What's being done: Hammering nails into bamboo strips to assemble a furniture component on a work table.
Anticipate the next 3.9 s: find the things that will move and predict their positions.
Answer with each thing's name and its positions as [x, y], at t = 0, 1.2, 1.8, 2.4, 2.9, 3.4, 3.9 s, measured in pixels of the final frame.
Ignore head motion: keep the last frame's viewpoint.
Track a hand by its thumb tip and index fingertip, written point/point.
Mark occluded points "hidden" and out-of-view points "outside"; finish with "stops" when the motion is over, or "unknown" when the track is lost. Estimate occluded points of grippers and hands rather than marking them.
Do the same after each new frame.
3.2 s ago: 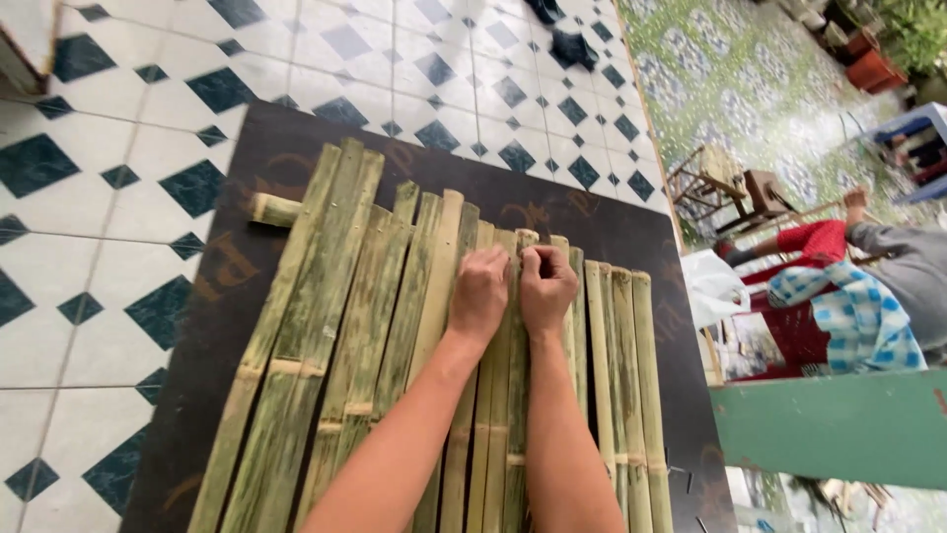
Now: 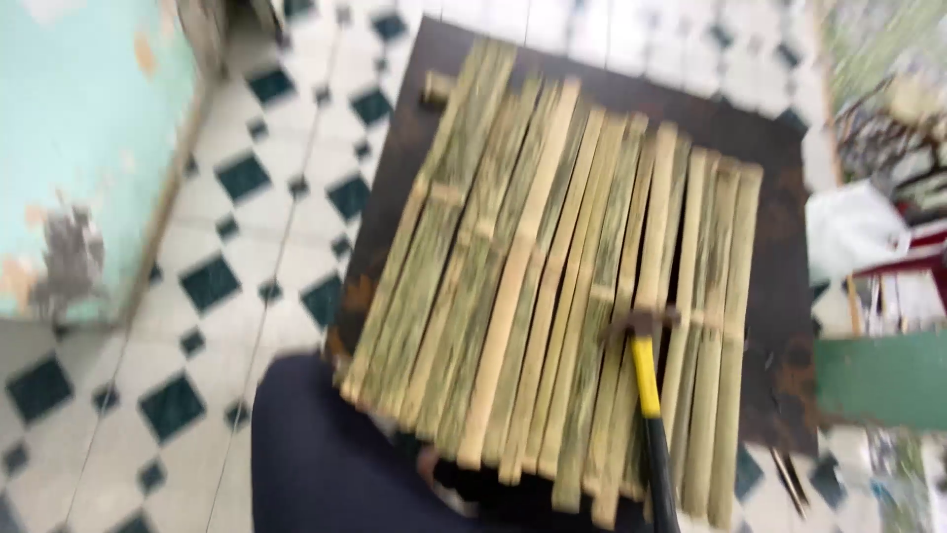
small metal nail: hidden hidden [645, 207] [621, 156] [617, 138] stops

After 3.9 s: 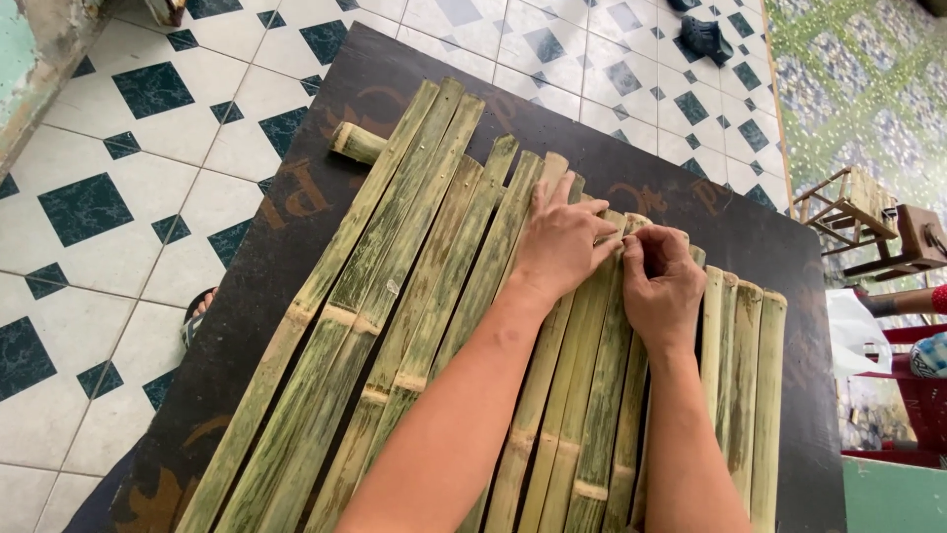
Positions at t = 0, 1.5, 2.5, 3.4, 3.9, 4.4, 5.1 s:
claw hammer with yellow and black handle: outside outside outside outside [690, 489] [752, 418] [685, 317]
left hand: [613, 242]/[615, 232] [590, 221]/[615, 214] [605, 236]/[620, 234] [617, 242]/[605, 261] [619, 248]/[621, 242] [612, 244]/[608, 257] [595, 232]/[609, 256]
right hand: [636, 236]/[636, 235] [639, 242]/[639, 244] [635, 242]/[639, 244] [703, 326]/[696, 360] unknown

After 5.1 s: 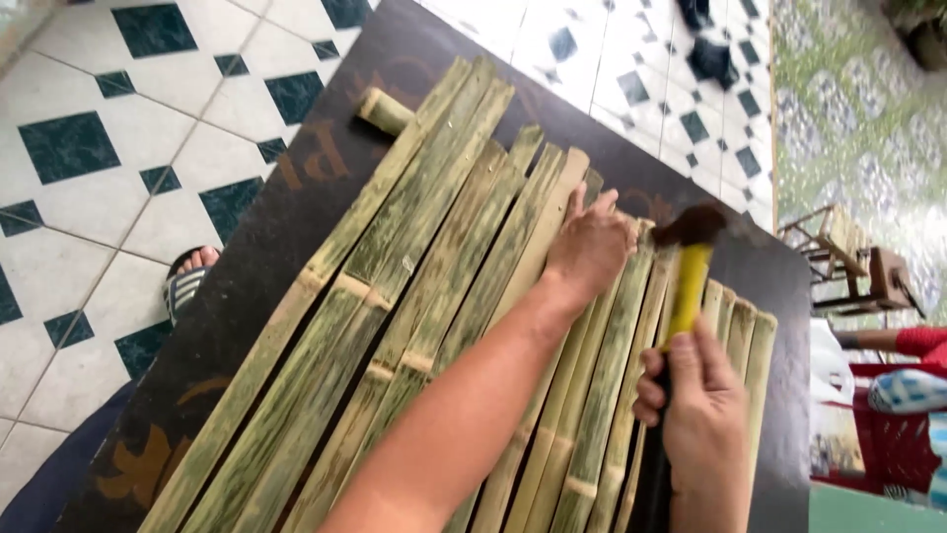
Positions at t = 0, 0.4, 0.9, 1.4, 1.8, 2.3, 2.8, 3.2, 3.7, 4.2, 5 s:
claw hammer with yellow and black handle: [682, 329] [674, 336] [704, 341] [671, 332] [675, 339] [694, 337] [674, 341] [685, 340] [690, 338] [673, 333] [690, 330]
left hand: [613, 235]/[624, 261] [623, 247]/[629, 265] [615, 238]/[621, 263] [624, 241]/[624, 260] [617, 237]/[625, 260] [624, 245]/[622, 257] [623, 241]/[624, 255] [623, 239]/[625, 257] [621, 243]/[624, 255] [627, 268]/[634, 221] [643, 285]/[633, 218]
right hand: [673, 343]/[672, 312] [668, 350]/[674, 302] [705, 353]/[723, 296] [671, 343]/[685, 296] [674, 353]/[691, 298] [689, 354]/[715, 293] [672, 358]/[684, 299] [684, 360]/[696, 299] [681, 349]/[707, 292] [672, 342]/[692, 295] [686, 339]/[712, 287]

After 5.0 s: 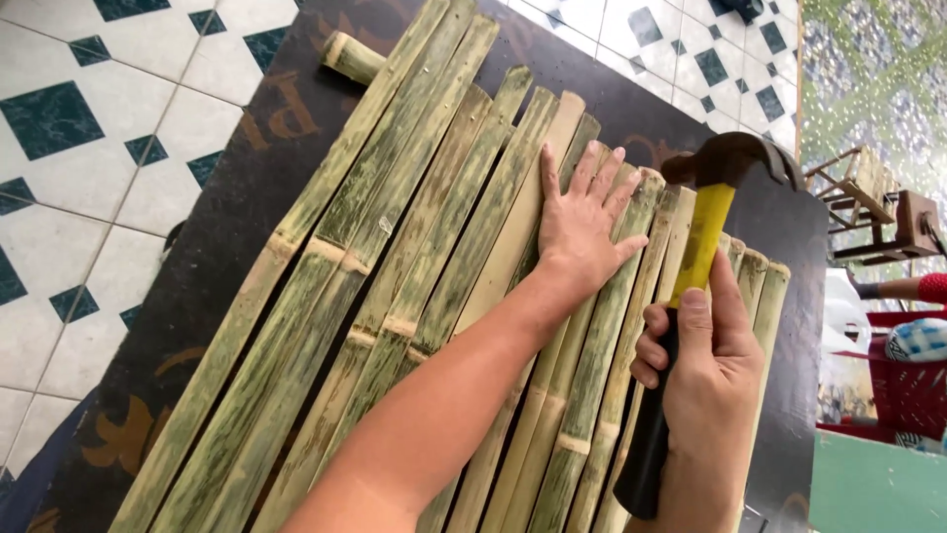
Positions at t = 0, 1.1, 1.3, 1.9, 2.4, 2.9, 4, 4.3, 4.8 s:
claw hammer with yellow and black handle: [691, 286] [696, 284] [685, 289] [668, 282] [680, 286] [696, 279] [687, 280] [698, 283] [665, 283]
right hand: [689, 295]/[719, 238] [687, 299]/[720, 238] [678, 308]/[705, 244] [660, 302]/[687, 243] [675, 305]/[705, 241] [690, 296]/[727, 235] [678, 293]/[709, 234] [696, 298]/[728, 236] [663, 294]/[683, 243]

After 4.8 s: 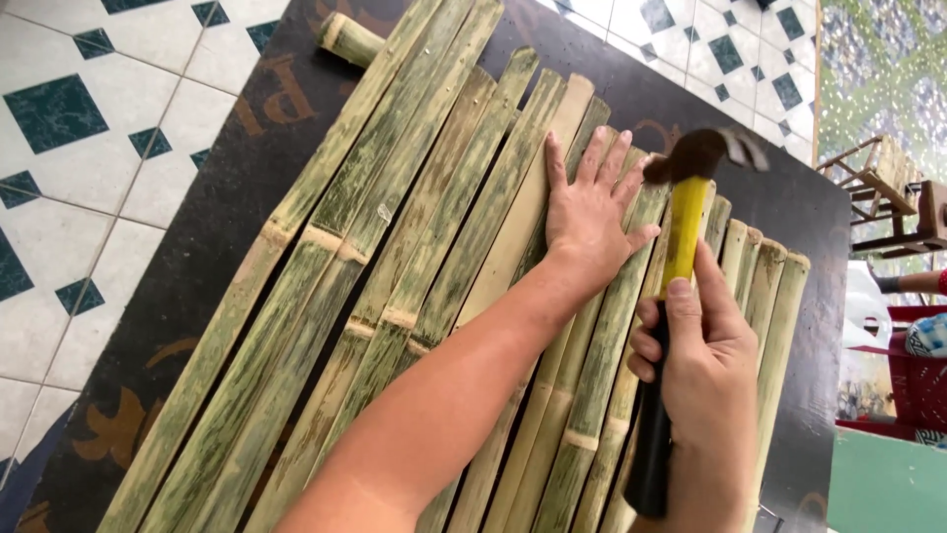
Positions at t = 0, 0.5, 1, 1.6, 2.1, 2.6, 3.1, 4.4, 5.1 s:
claw hammer with yellow and black handle: [678, 274] [705, 279] [703, 273] [711, 277] [698, 270] [684, 275] [717, 272] [702, 277] [690, 274]
right hand: [676, 286]/[697, 232] [702, 299]/[726, 232] [692, 292]/[720, 223] [711, 293]/[744, 227] [689, 285]/[723, 223] [679, 297]/[698, 231] [715, 286]/[749, 224] [695, 301]/[715, 232] [681, 292]/[695, 228]

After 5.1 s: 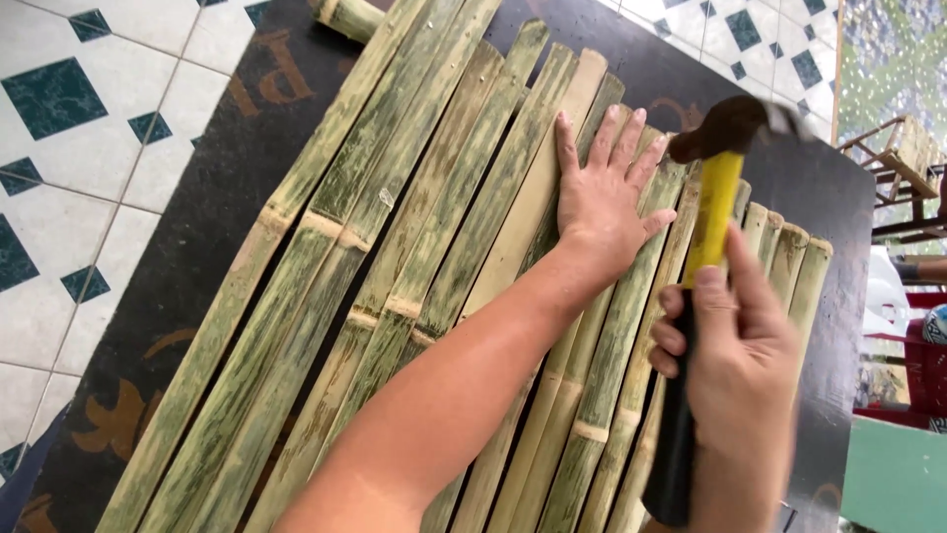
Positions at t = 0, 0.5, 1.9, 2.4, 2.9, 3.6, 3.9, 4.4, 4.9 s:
claw hammer with yellow and black handle: [706, 261] [745, 269] [702, 262] [712, 262] [750, 262] [720, 262] [701, 260] [733, 260] [745, 254]
right hand: [696, 281]/[711, 213] [746, 281]/[777, 217] [702, 271]/[693, 232] [703, 286]/[706, 231] [754, 273]/[755, 213] [718, 284]/[717, 228] [694, 279]/[697, 225] [729, 282]/[737, 221] [739, 273]/[756, 212]

